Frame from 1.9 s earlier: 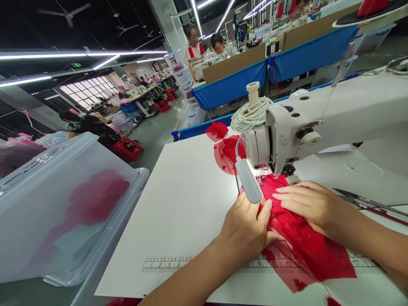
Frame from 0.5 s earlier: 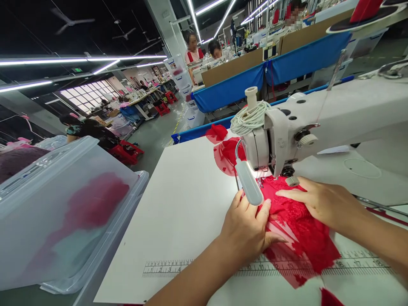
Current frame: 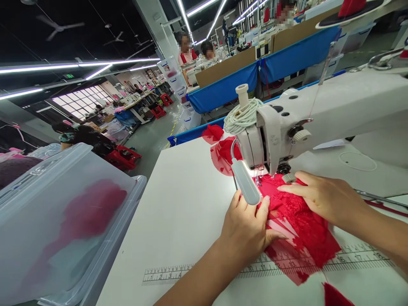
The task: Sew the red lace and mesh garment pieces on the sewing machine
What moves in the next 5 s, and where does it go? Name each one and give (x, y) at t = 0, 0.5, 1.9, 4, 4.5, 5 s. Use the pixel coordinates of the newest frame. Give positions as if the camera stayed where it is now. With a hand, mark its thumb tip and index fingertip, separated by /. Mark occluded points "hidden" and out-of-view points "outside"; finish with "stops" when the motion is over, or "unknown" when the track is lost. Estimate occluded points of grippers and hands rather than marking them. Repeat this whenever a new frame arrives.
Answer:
red lace and mesh piece: (293, 225) (292, 220) (280, 207) (288, 197) (283, 202) (281, 208)
left hand: (291, 240)/(268, 196) (287, 232)/(265, 191) (287, 249)/(292, 232) (260, 193)/(251, 200) (254, 200)/(261, 213) (262, 205)/(269, 201)
right hand: (308, 191)/(288, 198) (301, 190)/(288, 198) (316, 215)/(302, 210) (295, 195)/(286, 184) (296, 204)/(274, 204) (296, 202)/(276, 208)

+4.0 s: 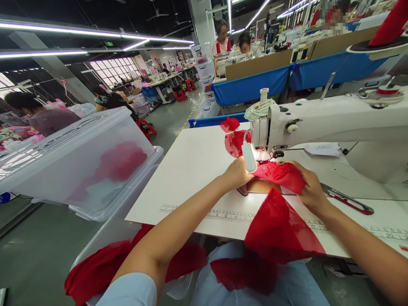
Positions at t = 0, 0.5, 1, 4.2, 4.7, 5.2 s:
red lace and mesh piece: (275, 176) (271, 182) (269, 186) (263, 171) (264, 173) (268, 182)
red lace and mesh piece: (280, 229) (280, 229) (280, 229) (275, 211) (272, 213) (276, 214)
left hand: (256, 172)/(248, 172) (250, 177)/(252, 188) (255, 180)/(261, 180) (256, 182)/(250, 180) (252, 184)/(253, 191) (270, 204)/(259, 189)
right hand: (280, 174)/(277, 168) (281, 185)/(264, 181) (281, 185)/(265, 186) (273, 175)/(272, 187) (270, 184)/(267, 191) unknown

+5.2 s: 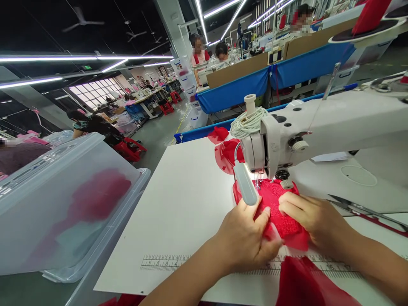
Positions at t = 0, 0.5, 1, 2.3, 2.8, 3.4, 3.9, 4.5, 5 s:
red lace and mesh piece: (275, 208) (277, 209) (272, 202) (269, 198) (267, 192) (269, 196) (267, 196) (264, 193) (262, 189)
red lace and mesh piece: (309, 285) (309, 285) (309, 285) (309, 285) (309, 285) (309, 285) (302, 277) (298, 271) (295, 266)
left hand: (286, 244)/(267, 218) (300, 269)/(269, 210) (289, 257)/(266, 202) (273, 226)/(265, 201) (254, 211)/(260, 217) (258, 211)/(261, 220) (309, 274)/(272, 216) (299, 251)/(267, 206) (293, 235)/(263, 196)

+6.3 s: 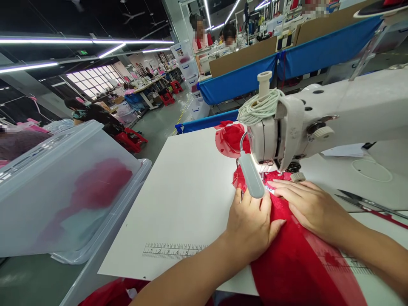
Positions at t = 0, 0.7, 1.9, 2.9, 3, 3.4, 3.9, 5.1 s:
red lace and mesh piece: (296, 255) (293, 249) (300, 277) (290, 256) (298, 252) (292, 261) (289, 260) (295, 259)
left hand: (286, 218)/(268, 190) (255, 199)/(248, 201) (288, 241)/(283, 243) (275, 220)/(264, 220) (273, 220)/(263, 217) (269, 220)/(267, 203) (266, 224)/(264, 199) (269, 224)/(270, 203)
right hand: (292, 198)/(271, 194) (300, 198)/(305, 202) unknown

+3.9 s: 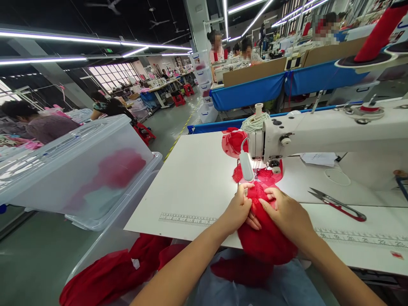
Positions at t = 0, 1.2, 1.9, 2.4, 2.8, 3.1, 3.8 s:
red lace and mesh piece: (265, 228) (270, 228) (270, 219) stops
left hand: (252, 203)/(254, 189) (255, 204)/(258, 192) (260, 196)/(252, 203) (256, 194)/(253, 199) (243, 191)/(251, 194) (244, 193)/(250, 196) (246, 191)/(252, 189)
right hand: (264, 200)/(264, 197) (263, 196)/(252, 194) (266, 199)/(250, 192) (266, 197)/(251, 190) (267, 196)/(254, 194) (270, 193)/(255, 188) (273, 190)/(260, 184)

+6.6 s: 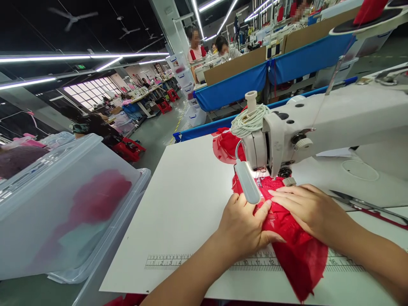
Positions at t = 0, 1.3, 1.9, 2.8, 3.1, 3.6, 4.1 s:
red lace and mesh piece: (237, 183) (237, 183) (237, 183) (233, 164) (232, 160) (229, 168) (229, 168)
red lace and mesh piece: (290, 234) (290, 234) (284, 227) (278, 223) (279, 223) (276, 221) (275, 205)
left hand: (290, 246)/(268, 201) (294, 253)/(267, 206) (282, 236)/(265, 197) unknown
right hand: (295, 204)/(271, 200) (291, 204)/(276, 210) (287, 200)/(272, 202) (298, 201)/(265, 192) (299, 198)/(268, 196) (308, 223)/(279, 214) (293, 200)/(291, 210)

